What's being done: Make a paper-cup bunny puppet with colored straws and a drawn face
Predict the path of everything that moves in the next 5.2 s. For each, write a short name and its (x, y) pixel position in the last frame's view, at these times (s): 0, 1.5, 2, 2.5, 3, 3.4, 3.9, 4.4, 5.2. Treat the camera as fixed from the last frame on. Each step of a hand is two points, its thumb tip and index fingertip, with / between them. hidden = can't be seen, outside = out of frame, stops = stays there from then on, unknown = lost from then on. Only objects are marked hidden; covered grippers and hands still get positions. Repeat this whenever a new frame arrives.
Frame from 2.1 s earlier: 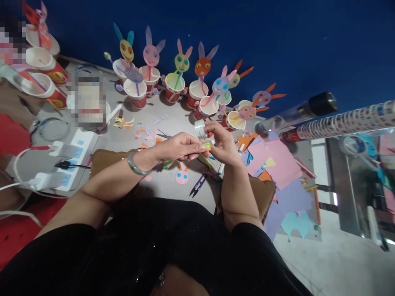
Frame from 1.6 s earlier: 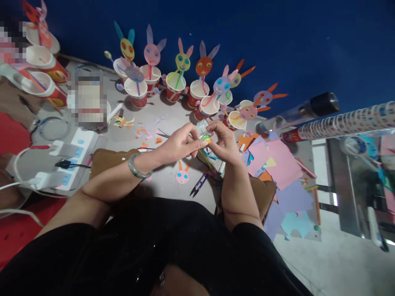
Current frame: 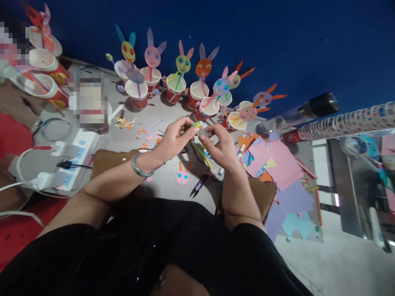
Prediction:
bundle of green, yellow and orange straws: (186, 132) (187, 156) (190, 153) (196, 152) (192, 155) (186, 160) (188, 162) (186, 162) (181, 157)
roll of clear tape: (204, 134) (204, 139) (205, 137) (208, 138) (208, 138) (209, 146) (210, 143) (202, 136) (202, 131)
purple and black thread snips: (199, 186) (199, 186) (199, 186) (199, 186) (199, 186) (199, 186) (199, 186) (197, 187) (206, 158)
left hand: (202, 127)/(194, 130) (199, 137)/(195, 138) (206, 139)/(194, 136) (198, 137)/(197, 135) (199, 140)/(196, 138) (199, 146)/(196, 145) (202, 145)/(197, 142) (199, 138)/(193, 136) (191, 136)/(187, 133)
right hand: (199, 136)/(203, 135) (203, 139)/(208, 144) (205, 137)/(209, 141) (196, 140)/(210, 140) (194, 140)/(209, 140) (200, 151)/(209, 150) (200, 148)/(207, 133) (202, 182)/(197, 181) (201, 166)/(203, 162)

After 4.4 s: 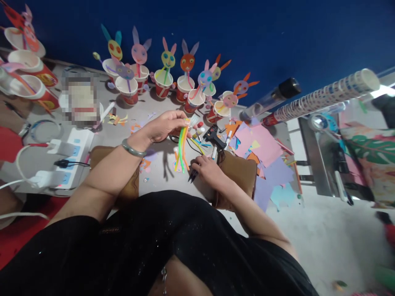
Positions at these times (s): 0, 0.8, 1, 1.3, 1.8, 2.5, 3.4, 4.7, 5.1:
bundle of green, yellow and orange straws: (182, 147) (177, 142) (178, 142) (181, 142) (184, 143) (187, 143) (185, 144) (192, 148) (194, 147)
roll of clear tape: (193, 122) (193, 114) (193, 112) (193, 112) (193, 112) (194, 111) (194, 109) (197, 104) (195, 104)
purple and black thread snips: (194, 173) (199, 141) (196, 139) (192, 136) (192, 136) (196, 132) (208, 129) (218, 119) (219, 116)
right hand: (198, 168)/(193, 169) (196, 150)/(197, 146) (192, 145)/(190, 146) (200, 134)/(188, 147) (198, 132)/(189, 146) (202, 126)/(193, 142) (209, 129)/(205, 140) (205, 121)/(206, 128) (204, 118)/(206, 126)

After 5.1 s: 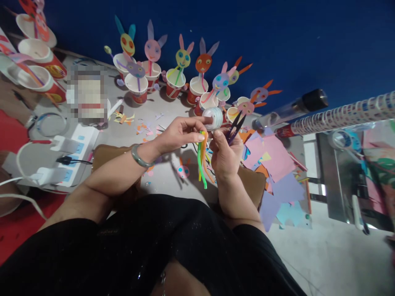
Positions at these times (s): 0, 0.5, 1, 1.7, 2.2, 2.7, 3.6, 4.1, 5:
bundle of green, yellow and orange straws: (202, 159) (201, 158) (199, 157) (196, 160) (193, 153) (193, 150) (195, 144) (197, 146) (198, 142)
roll of clear tape: (212, 119) (213, 120) (213, 120) (215, 127) (211, 167) (205, 173) stops
purple and black thread snips: (235, 129) (236, 127) (241, 129) (240, 131) (216, 174) (200, 177) (219, 122) (218, 124) (221, 120)
left hand: (206, 139)/(205, 136) (207, 141)/(205, 138) (207, 142)/(205, 139) (206, 144)/(203, 142) (201, 132)/(198, 132) (206, 128)/(199, 127) (208, 132)/(206, 130) (201, 135)/(203, 132) (200, 129)/(200, 123)
right hand: (216, 129)/(217, 135) (212, 131)/(218, 136) (213, 132)/(226, 138) (219, 132)/(220, 134) (210, 170)/(214, 171) (205, 178)/(205, 175) (202, 127)/(205, 128) (199, 130)/(205, 132) (209, 125)/(205, 127)

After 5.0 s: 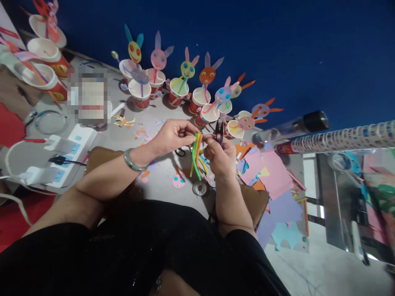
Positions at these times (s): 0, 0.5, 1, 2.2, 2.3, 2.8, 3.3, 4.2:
bundle of green, yellow and orange straws: (195, 154) (194, 148) (193, 151) (193, 157) (193, 157) (194, 152) (195, 141) (191, 135)
purple and black thread snips: (220, 133) (207, 142) (217, 137) (225, 134) (223, 136) (221, 135) (210, 139) (206, 137)
left hand: (198, 141)/(199, 135) (197, 136)/(197, 131) (201, 138)/(202, 132) (205, 157)/(200, 151) (204, 158)/(198, 153) (203, 150)/(195, 150) (200, 134)/(194, 132) (199, 123)/(190, 123)
right hand: (208, 137)/(203, 139) (198, 146)/(194, 133) (204, 138)/(201, 135) (209, 135)/(210, 139) (206, 136)/(209, 139) (209, 136)/(206, 138) (193, 142)/(200, 145) (192, 144)/(196, 145)

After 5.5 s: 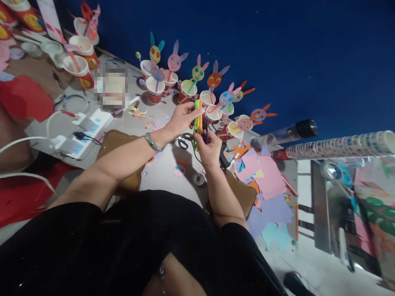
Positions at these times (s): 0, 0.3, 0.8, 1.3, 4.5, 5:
bundle of green, yellow and orange straws: (199, 121) (199, 131) (199, 154) (183, 148) (156, 156) (155, 155)
purple and black thread snips: (205, 130) (210, 135) (209, 155) (346, 155) outside outside
left hand: (212, 106)/(200, 114) (209, 108)/(200, 118) (212, 131)/(200, 138) (201, 140)/(191, 137) (174, 147)/(175, 148) (173, 146)/(173, 147)
right hand: (193, 133)/(195, 137) (199, 135)/(197, 136) (194, 156)/(194, 154) (333, 151)/(327, 145) outside outside

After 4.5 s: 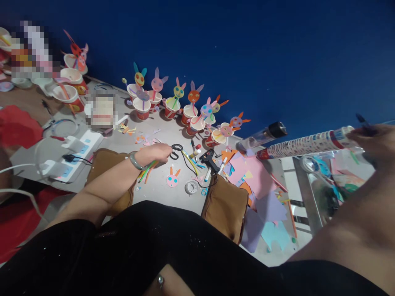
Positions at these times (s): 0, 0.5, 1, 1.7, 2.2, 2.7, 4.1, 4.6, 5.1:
purple and black thread snips: (365, 125) (360, 124) (301, 133) (202, 149) (205, 145) (203, 150) outside (379, 127) (376, 123)
red paper cup: (330, 139) (335, 138) (280, 141) (189, 146) (190, 154) (186, 147) (181, 140) stops
short stack of red paper cups: (344, 136) (348, 134) (285, 138) (195, 144) (198, 155) (194, 145) (365, 130) (357, 130) (333, 136)
left hand: (164, 159)/(166, 160) (164, 158)/(164, 159) (166, 159)/(164, 158) (193, 159)/(194, 134) (191, 168)/(196, 151) (189, 160)/(194, 138) (184, 141)/(187, 128) (186, 149)/(186, 125) (185, 142)/(183, 125)
right hand: (345, 135)/(348, 136) (350, 134)/(356, 133) unknown

